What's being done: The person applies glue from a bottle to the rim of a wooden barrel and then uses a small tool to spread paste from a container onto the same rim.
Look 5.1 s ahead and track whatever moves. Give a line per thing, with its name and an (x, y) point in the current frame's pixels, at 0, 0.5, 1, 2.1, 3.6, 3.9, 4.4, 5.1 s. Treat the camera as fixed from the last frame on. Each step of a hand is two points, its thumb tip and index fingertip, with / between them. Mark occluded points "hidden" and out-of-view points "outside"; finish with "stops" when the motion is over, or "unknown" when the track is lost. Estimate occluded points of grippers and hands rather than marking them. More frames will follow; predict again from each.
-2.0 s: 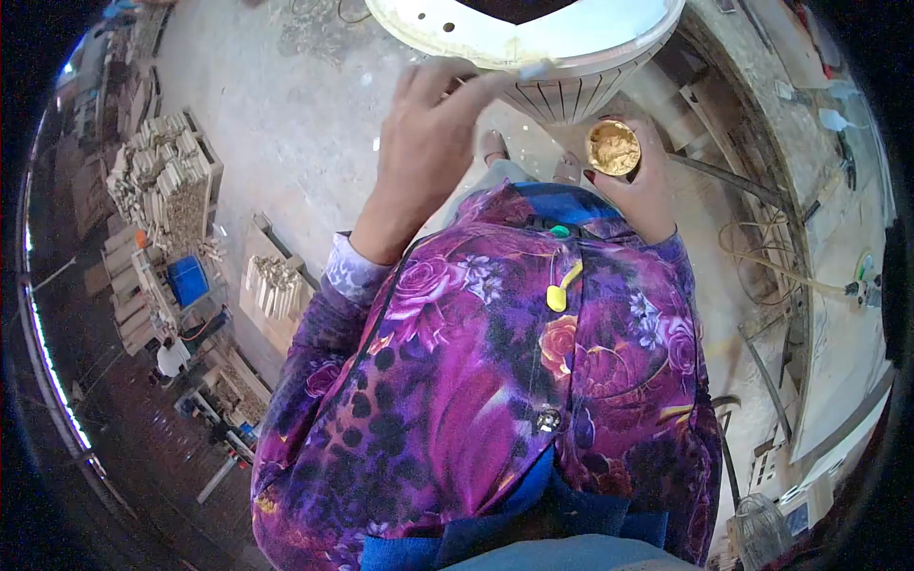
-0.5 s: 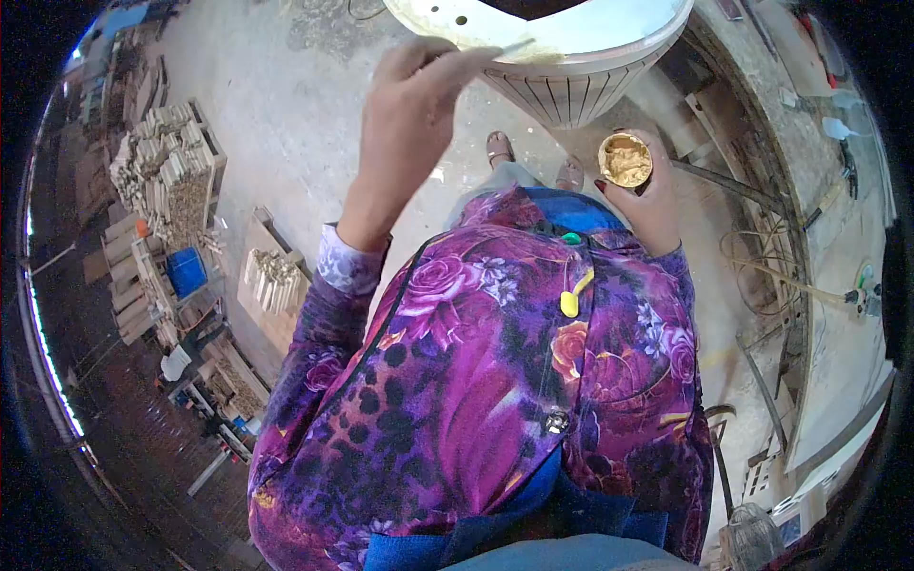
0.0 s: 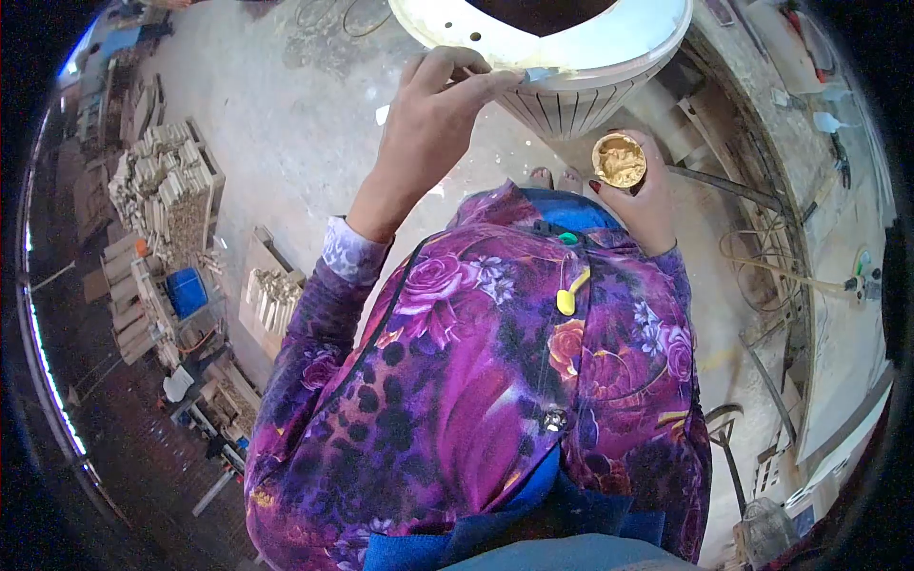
small tub of yellow paste: (618, 160) (614, 166) (592, 128) (665, 115) (635, 116) (629, 106) (637, 108) (638, 112)
small metal putty knife: (526, 76) (547, 103) (453, 68) (555, 74) (549, 83) (552, 68) (535, 46) (545, 46)
left hand: (477, 92)/(516, 73) (499, 117)/(541, 103) (428, 103)/(446, 72) (523, 118)/(557, 86) (497, 103)/(531, 80) (506, 94)/(539, 69) (495, 72)/(521, 47) (508, 77)/(536, 55)
right hand: (598, 180)/(614, 137) (591, 185)/(607, 145) (574, 158)/(587, 119) (660, 149)/(649, 95) (623, 148)/(621, 94) (620, 139)/(616, 84) (626, 137)/(624, 85) (626, 141)/(626, 87)

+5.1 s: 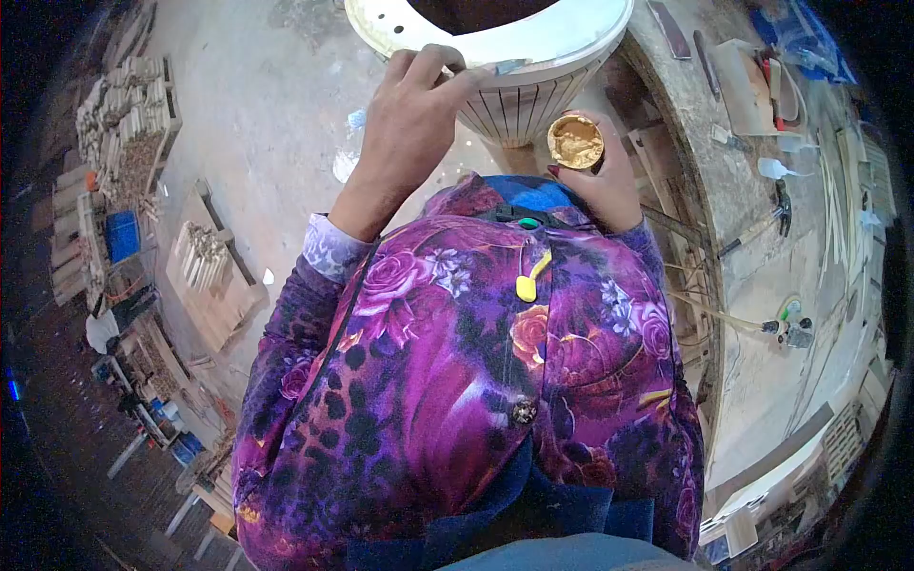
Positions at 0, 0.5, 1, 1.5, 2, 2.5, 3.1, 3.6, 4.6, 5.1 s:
small tub of yellow paste: (574, 141) (578, 145) (573, 143) (583, 144) (581, 138) (581, 143) (596, 149) (601, 149) (601, 135) (612, 135)
small metal putty knife: (497, 69) (506, 70) (512, 65) (515, 75) (518, 100) (455, 78) (541, 146) (592, 151) (583, 152) (589, 142)
left hand: (451, 92)/(485, 76) (463, 92)/(500, 70) (463, 85)/(505, 65) (472, 96)/(510, 76) (468, 111)/(499, 90) (423, 116)/(447, 81) (522, 159)/(530, 144) (567, 161)/(581, 145) (566, 158)/(569, 144) (575, 152)/(576, 137)
right hand: (555, 166)/(569, 116) (558, 169)/(574, 121) (553, 168)/(566, 119) (562, 165)/(578, 119) (563, 164)/(573, 116) (569, 171)/(573, 121) (587, 176)/(583, 126) (593, 165)/(593, 121) (594, 154)/(595, 106) (599, 159)/(604, 110)

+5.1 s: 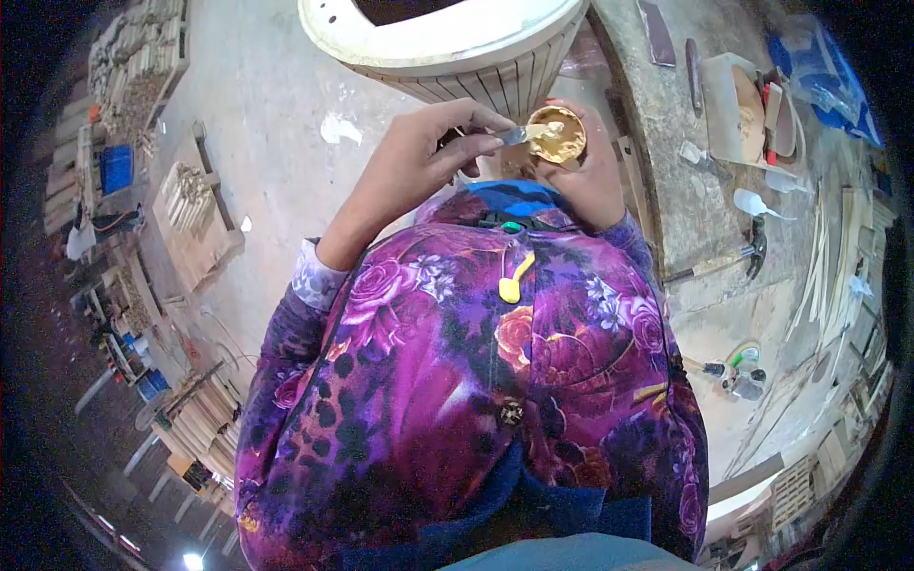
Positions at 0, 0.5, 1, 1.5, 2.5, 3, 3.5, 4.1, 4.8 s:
small tub of yellow paste: (556, 134) (545, 136) (554, 145) (541, 136) (650, 100) (677, 96) (671, 95) hidden hidden
small metal putty knife: (514, 136) (444, 56) (443, 55) (470, 70) (492, 57) (500, 35) (509, 44) (453, 50) (363, 96)
slatted wooden barrel: (460, 50) (460, 50) (460, 50) (460, 50) (460, 50) (460, 50) (460, 50) (459, 34) (443, 35)
left hand: (493, 145)/(503, 130) (417, 85)/(432, 61) (423, 82)/(433, 60) (438, 88)/(452, 68) (460, 74)/(474, 52) (472, 59)/(491, 37) (475, 58)/(494, 40) (427, 76)/(443, 53) (338, 109)/(353, 92)
right hand: (538, 158)/(550, 106) (526, 161)/(538, 109) (533, 169)/(548, 118) (522, 159)/(534, 109) (614, 104)/(657, 85) (645, 94)/(689, 81) (644, 81)/(663, 57) outside (488, 24)/outside

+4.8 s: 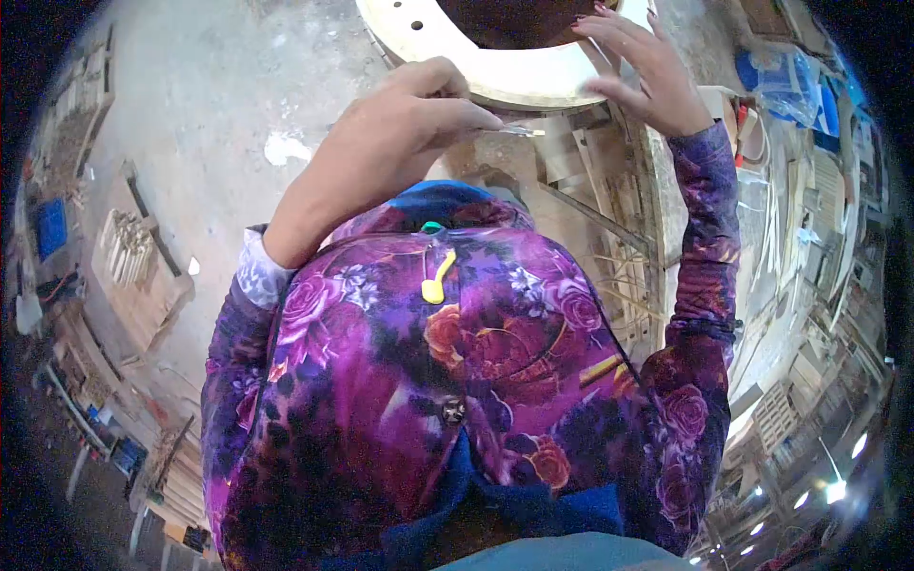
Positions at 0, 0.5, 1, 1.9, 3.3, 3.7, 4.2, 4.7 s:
small metal putty knife: (503, 127) (304, 102) (294, 100) (283, 130) (440, 56) (453, 83) (452, 49) (446, 53)
slatted wooden barrel: (514, 60) (490, 47) (472, 51) (451, 26) (483, 42) (488, 47) (492, 44) (498, 45)
left hand: (462, 134)/(492, 120) (282, 132)/(291, 105) (274, 127)/(282, 102) (268, 159)/(274, 135) (401, 65)/(431, 48) (408, 86)/(439, 82) (418, 71)/(445, 49) (412, 71)/(435, 50)
right hand: (592, 71)/(588, 32) (591, 115)/(571, 48) (545, 148)/(558, 81) (424, 58)/(495, 19) (599, 5)/outside (609, 9)/outside outside outside

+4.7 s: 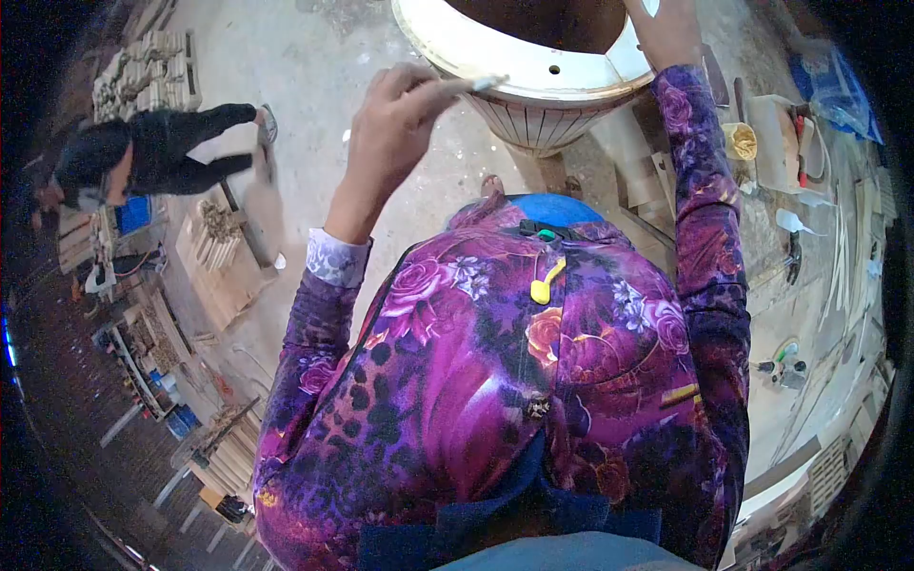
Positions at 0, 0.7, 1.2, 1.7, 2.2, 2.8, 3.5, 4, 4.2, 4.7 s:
small metal putty knife: (476, 84) (495, 84) (505, 100) (487, 82) (457, 79) (489, 86) (526, 96) (537, 120) (515, 100) (511, 104)
slatted wooden barrel: (534, 69) (536, 69) (538, 70) (536, 68) (535, 31) (531, 48) (528, 67) stops
left hand: (447, 103)/(464, 82) (460, 97)/(481, 81) (464, 106)/(491, 92) (458, 102)/(480, 86) (436, 92)/(455, 75) unknown

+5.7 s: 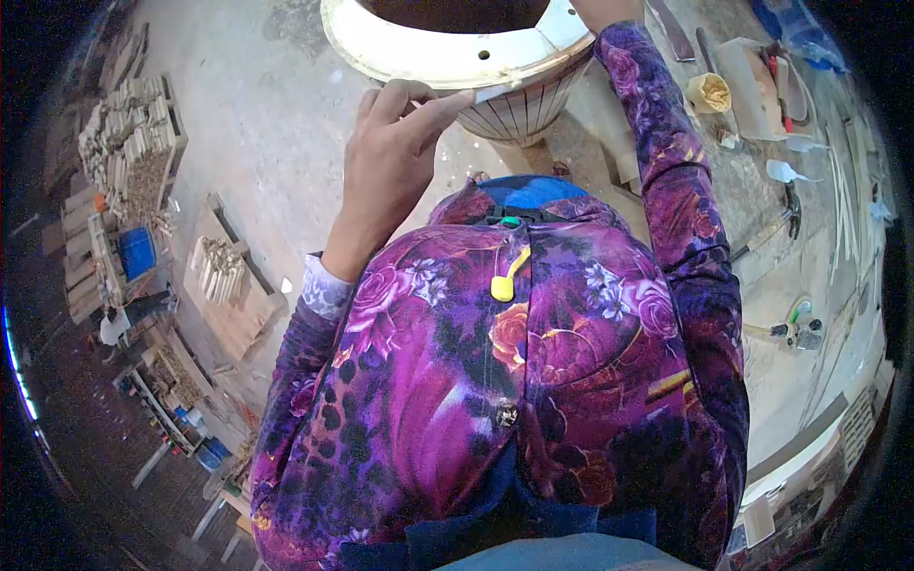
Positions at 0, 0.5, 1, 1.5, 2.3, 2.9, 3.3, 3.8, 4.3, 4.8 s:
small metal putty knife: (477, 96) (481, 87) (488, 91) (477, 105) (494, 78) (492, 78) (495, 114) (503, 82) (531, 91) (483, 79)
left hand: (438, 118)/(466, 93) (452, 121)/(479, 96) (450, 119)/(473, 94) (440, 136)/(459, 107) (476, 119)/(485, 87) (465, 114)/(479, 79) (488, 136)/(477, 119) (483, 125)/(498, 87) (492, 123)/(511, 87) (475, 120)/(492, 84)

